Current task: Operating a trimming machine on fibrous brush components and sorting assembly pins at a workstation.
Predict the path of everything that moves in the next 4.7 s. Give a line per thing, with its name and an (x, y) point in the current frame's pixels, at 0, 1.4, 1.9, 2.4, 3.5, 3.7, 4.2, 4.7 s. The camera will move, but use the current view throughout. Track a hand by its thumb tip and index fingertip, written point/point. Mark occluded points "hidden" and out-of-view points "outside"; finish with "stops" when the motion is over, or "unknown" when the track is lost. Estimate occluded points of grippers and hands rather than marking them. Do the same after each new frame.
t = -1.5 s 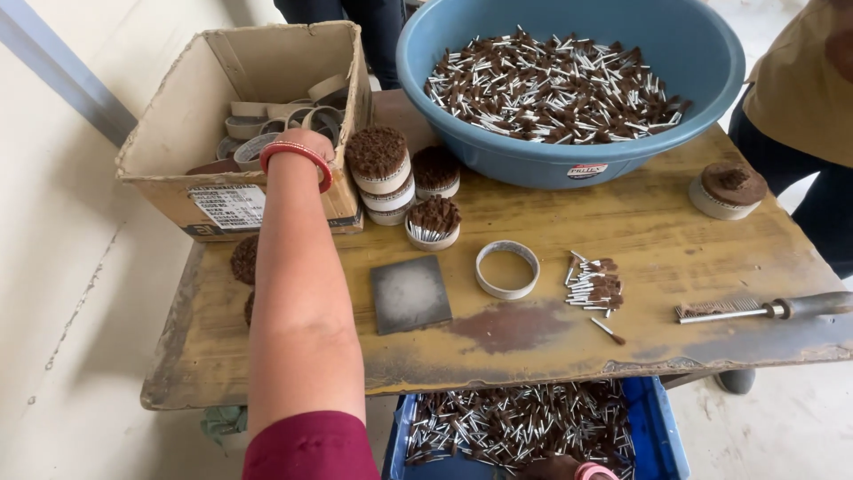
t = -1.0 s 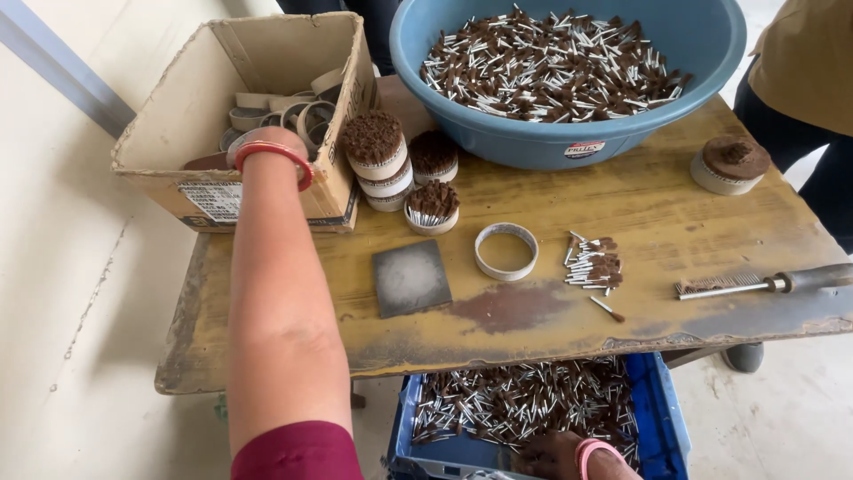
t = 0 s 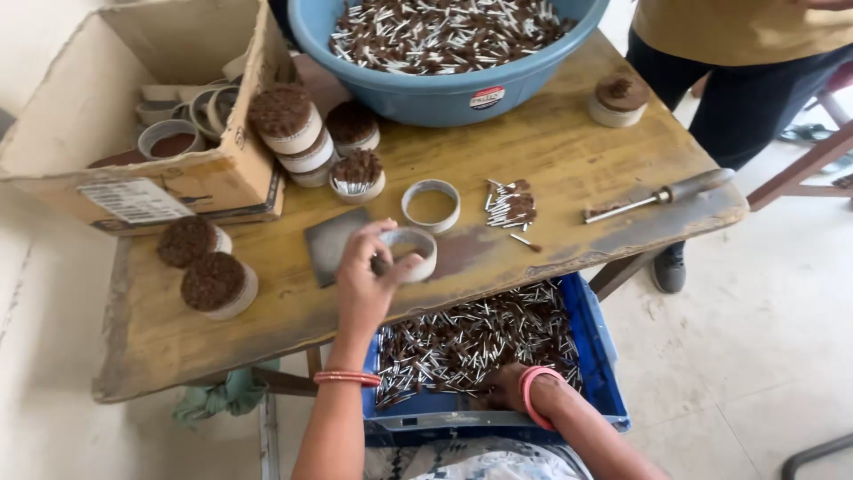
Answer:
wide cardboard ring: (407, 253) (430, 246) (435, 202) stops
blue crate of small brushes: (482, 357) (486, 353) (482, 370) (491, 325) (477, 357) stops
left hand: (381, 245)/(386, 239) (453, 271)/(410, 217) (492, 334)/(490, 313) (449, 292)/(397, 269) (477, 355)/(469, 331) (488, 331)/(481, 323) (486, 305)/(488, 302) (465, 300)/(480, 313)
right hand: (488, 400)/(482, 391) (485, 403)/(482, 392) (470, 417)/(464, 407) (514, 400)/(497, 393) (477, 302)/(478, 294) (483, 319)/(478, 298) (497, 311)/(496, 302) (484, 332)/(487, 325)

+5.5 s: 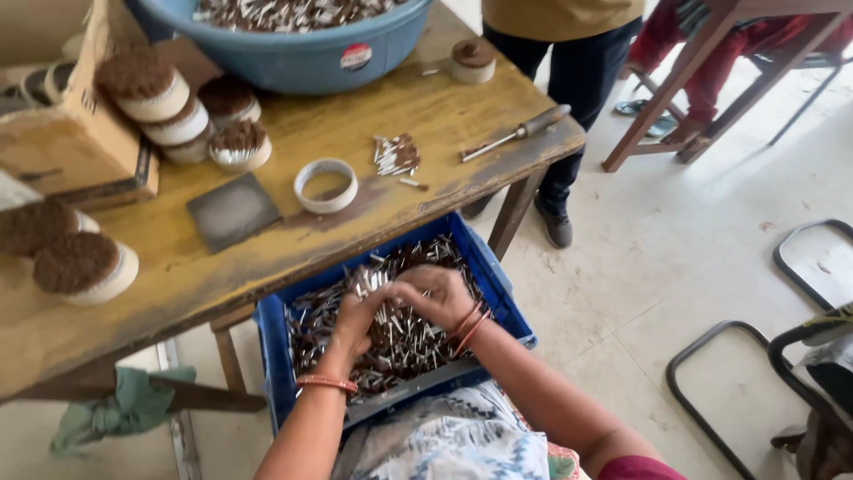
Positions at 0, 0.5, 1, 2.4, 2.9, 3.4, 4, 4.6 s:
handful of small brushes: (369, 283) (392, 289) (393, 289) (382, 296) (395, 300) (391, 297) (378, 289) (386, 291)
left hand: (389, 284)/(391, 286) (412, 294)/(409, 291) (415, 299)/(388, 270) (398, 296)/(395, 292) (410, 309)/(410, 304) (401, 310)/(391, 288) (393, 281)/(403, 285) (400, 294)/(405, 293)
right hand: (398, 292)/(396, 283) (415, 276)/(407, 266) (397, 304)/(386, 277) (397, 303)/(396, 287) (416, 296)/(406, 288) (396, 310)/(388, 286) (395, 319)/(390, 305) (410, 299)/(403, 288)

